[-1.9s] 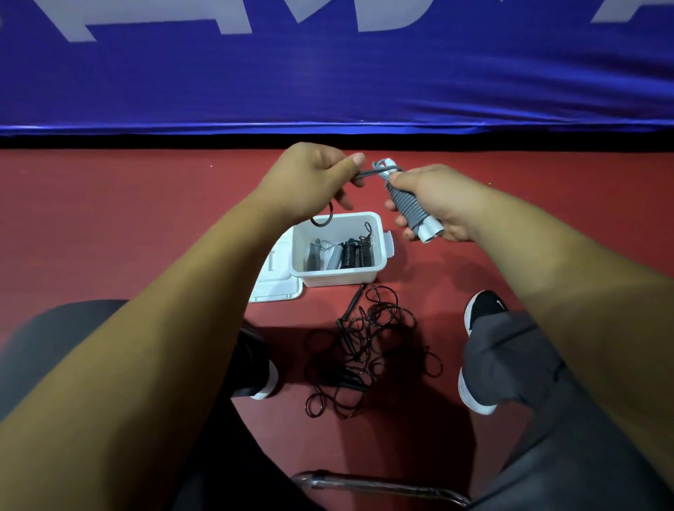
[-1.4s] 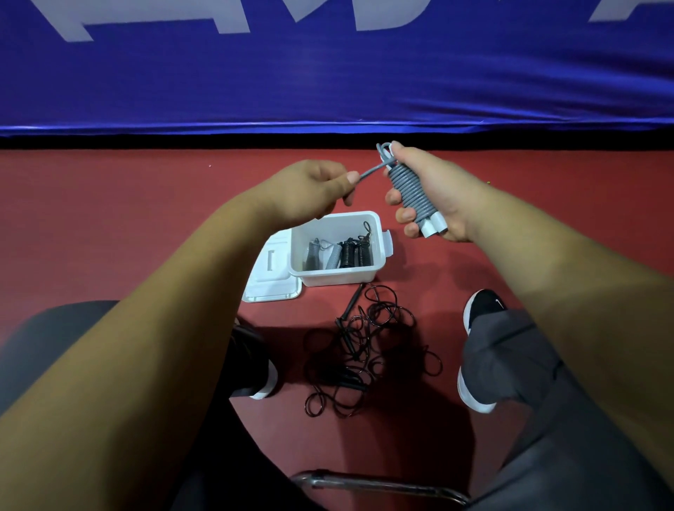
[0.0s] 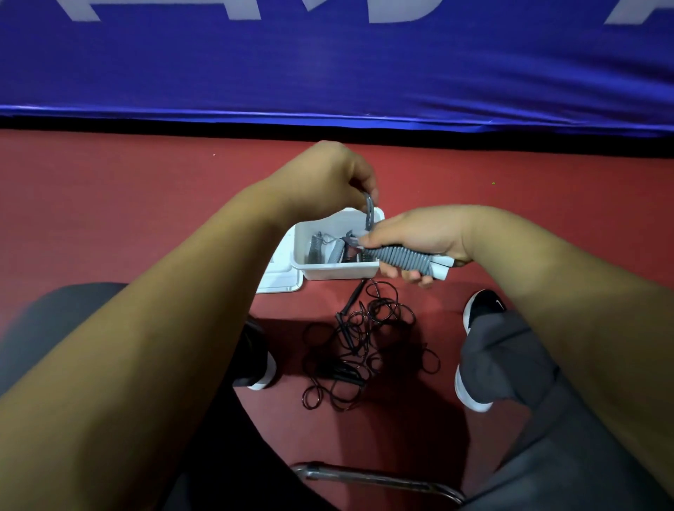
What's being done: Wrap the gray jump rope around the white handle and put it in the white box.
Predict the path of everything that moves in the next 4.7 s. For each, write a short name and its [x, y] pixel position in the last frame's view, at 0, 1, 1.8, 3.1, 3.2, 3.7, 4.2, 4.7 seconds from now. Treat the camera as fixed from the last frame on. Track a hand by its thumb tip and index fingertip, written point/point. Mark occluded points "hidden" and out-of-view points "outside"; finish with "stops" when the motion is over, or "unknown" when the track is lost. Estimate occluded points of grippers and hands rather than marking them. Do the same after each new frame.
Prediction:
gray jump rope with white handles: [402, 258] [410, 201] [387, 209] [393, 206] [395, 206] [393, 209] [398, 220] [392, 206]
left hand: [361, 203]/[372, 203] [353, 187]/[358, 185] [328, 168]/[342, 171] [359, 173]/[363, 172] [359, 172]/[365, 172] [367, 176]/[370, 168] [366, 177]/[365, 178] [347, 173]/[359, 170]
right hand: [358, 243]/[367, 266] [393, 152]/[388, 174] [372, 169]/[365, 187] [378, 158]/[367, 182] [381, 159]/[369, 182] [380, 168]/[368, 188] [369, 179]/[363, 201] [369, 206]/[384, 226]

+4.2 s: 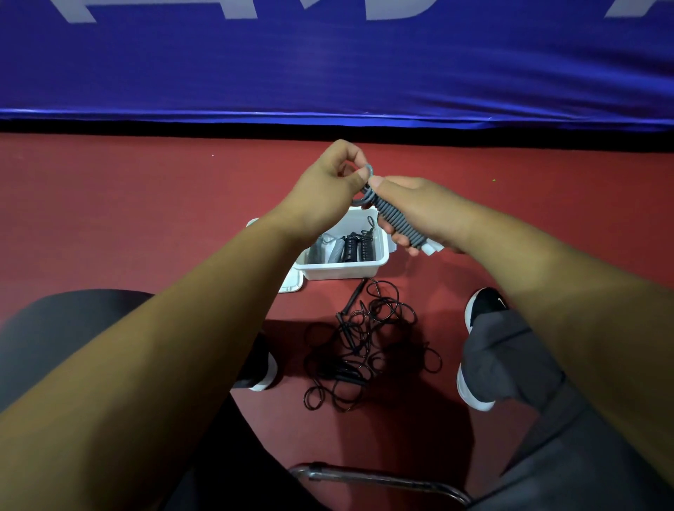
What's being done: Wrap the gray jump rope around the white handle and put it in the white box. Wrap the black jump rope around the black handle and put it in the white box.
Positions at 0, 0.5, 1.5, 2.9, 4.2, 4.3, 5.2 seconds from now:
gray jump rope with white handles: [397, 219] [389, 206] [388, 209] [342, 197] [324, 243] stops
left hand: [364, 176]/[363, 178] [345, 172]/[356, 169] [354, 197]/[351, 215] [324, 168]/[322, 178] unknown
right hand: [368, 178]/[361, 201] [367, 206]/[383, 225] [368, 212]/[392, 224] [327, 198]/[338, 182] [357, 239]/[344, 241] [362, 244]/[348, 244] [382, 299]/[377, 306]

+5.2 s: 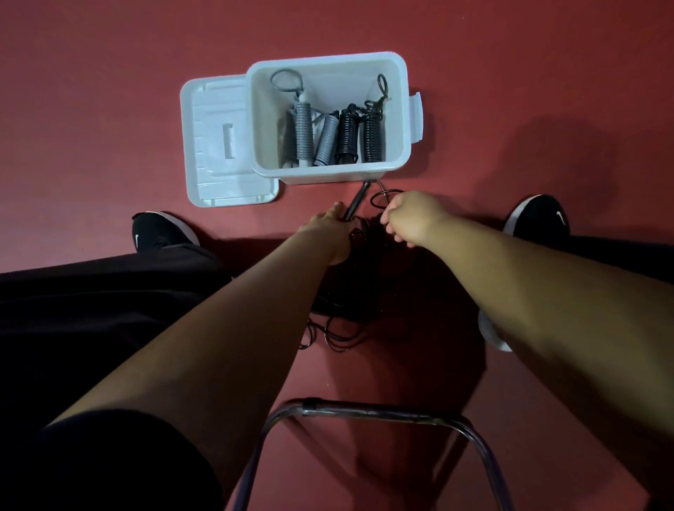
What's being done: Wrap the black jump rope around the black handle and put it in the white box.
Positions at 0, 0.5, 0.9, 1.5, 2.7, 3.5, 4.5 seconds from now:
black jump rope with black handles: [357, 202] [355, 198] [374, 196] hidden hidden outside outside
left hand: [336, 248]/[350, 219] [336, 224]/[346, 220] [336, 251]/[355, 246] [363, 202]/[404, 199] [481, 85]/[495, 113] outside unknown
right hand: [395, 221]/[386, 230] [390, 219]/[381, 226] [367, 190]/[370, 191] unknown

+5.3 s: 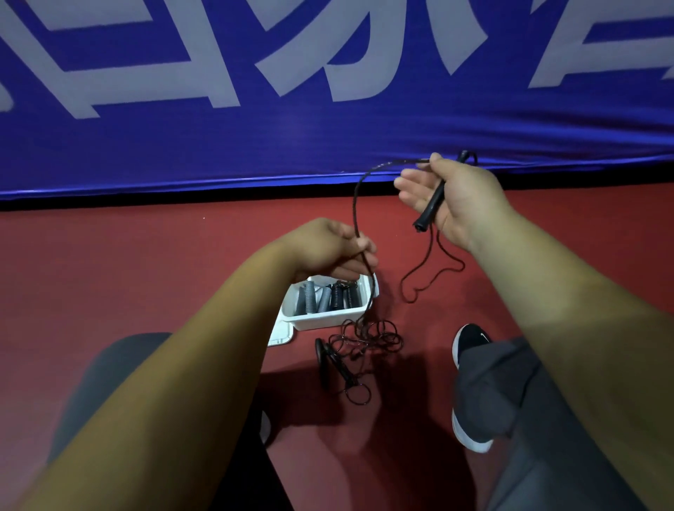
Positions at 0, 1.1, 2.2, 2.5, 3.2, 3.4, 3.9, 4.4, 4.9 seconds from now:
black jump rope with black handles: [440, 193] [414, 203] [399, 267] [396, 236] [431, 214] [431, 236] [387, 267] [411, 212] [437, 206]
left hand: [363, 242]/[370, 253] [354, 273]/[374, 262] [321, 192]/[332, 190] [317, 226]/[332, 209] [366, 238]/[370, 252] [350, 203]/[360, 215] [297, 183]/[316, 185] [356, 330]/[380, 325] [370, 320]/[375, 309]
right hand: [429, 161]/[417, 168] [394, 168]/[388, 165] [364, 258]/[358, 261] [364, 216]/[361, 224] [417, 180]/[402, 190] [406, 211]/[396, 217] [351, 256]/[341, 261] [392, 183]/[386, 185] [435, 178]/[426, 181]

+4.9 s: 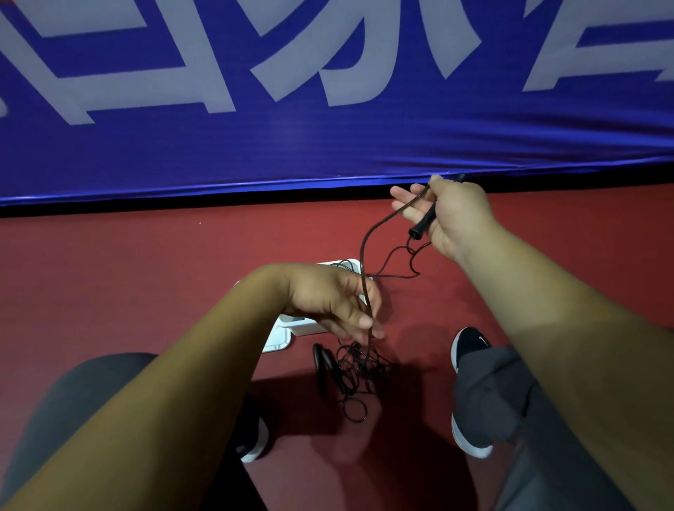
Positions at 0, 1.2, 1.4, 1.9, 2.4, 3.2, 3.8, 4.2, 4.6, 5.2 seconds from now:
black jump rope with black handles: [433, 211] [388, 262] [387, 268] [376, 238] [374, 221] [373, 214] [367, 211] [366, 209] [364, 209] [438, 136]
left hand: [367, 327]/[372, 316] [339, 248]/[351, 219] [346, 248]/[362, 229] [337, 222]/[343, 221] [330, 200]/[334, 204] [338, 194]/[345, 198] [346, 171]/[353, 180] [341, 168]/[347, 182] [328, 162]/[332, 181] [368, 217]/[369, 247]
right hand: [431, 182]/[422, 186] [340, 260]/[352, 260] [342, 275]/[349, 270] [367, 254]/[373, 254] [370, 229]/[374, 230] [357, 227]/[358, 232] [344, 233]/[342, 214] [350, 223]/[349, 222] [342, 216]/[350, 228] [414, 136]/[406, 154]

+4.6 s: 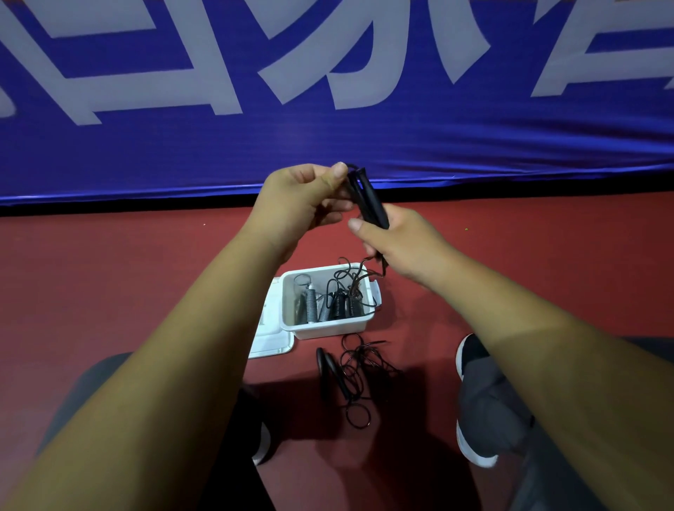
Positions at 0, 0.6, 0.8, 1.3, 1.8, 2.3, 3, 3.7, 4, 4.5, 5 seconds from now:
black jump rope with black handles: [374, 214] [452, 142] [455, 141] [369, 220] [356, 275] [385, 250] [400, 196] [397, 204] [388, 197] [364, 211] [362, 220]
left hand: [339, 166]/[342, 186] [380, 222]/[380, 253] [357, 205]/[365, 224] [323, 201]/[331, 202] [350, 229]/[358, 226] [348, 255]/[356, 232] [335, 274]/[337, 262] [335, 201]/[317, 215] [311, 222]/[316, 231] [326, 208]/[335, 206] [332, 201]/[345, 185]
right hand: [352, 221]/[359, 234] [427, 141]/[418, 160] [428, 143]/[425, 155] [355, 234]/[357, 244] [357, 312]/[371, 316] [380, 273]/[379, 265] [384, 219]/[375, 201] [383, 223]/[375, 212] [371, 224]/[361, 207] [358, 194]/[343, 217] [349, 212]/[347, 234]

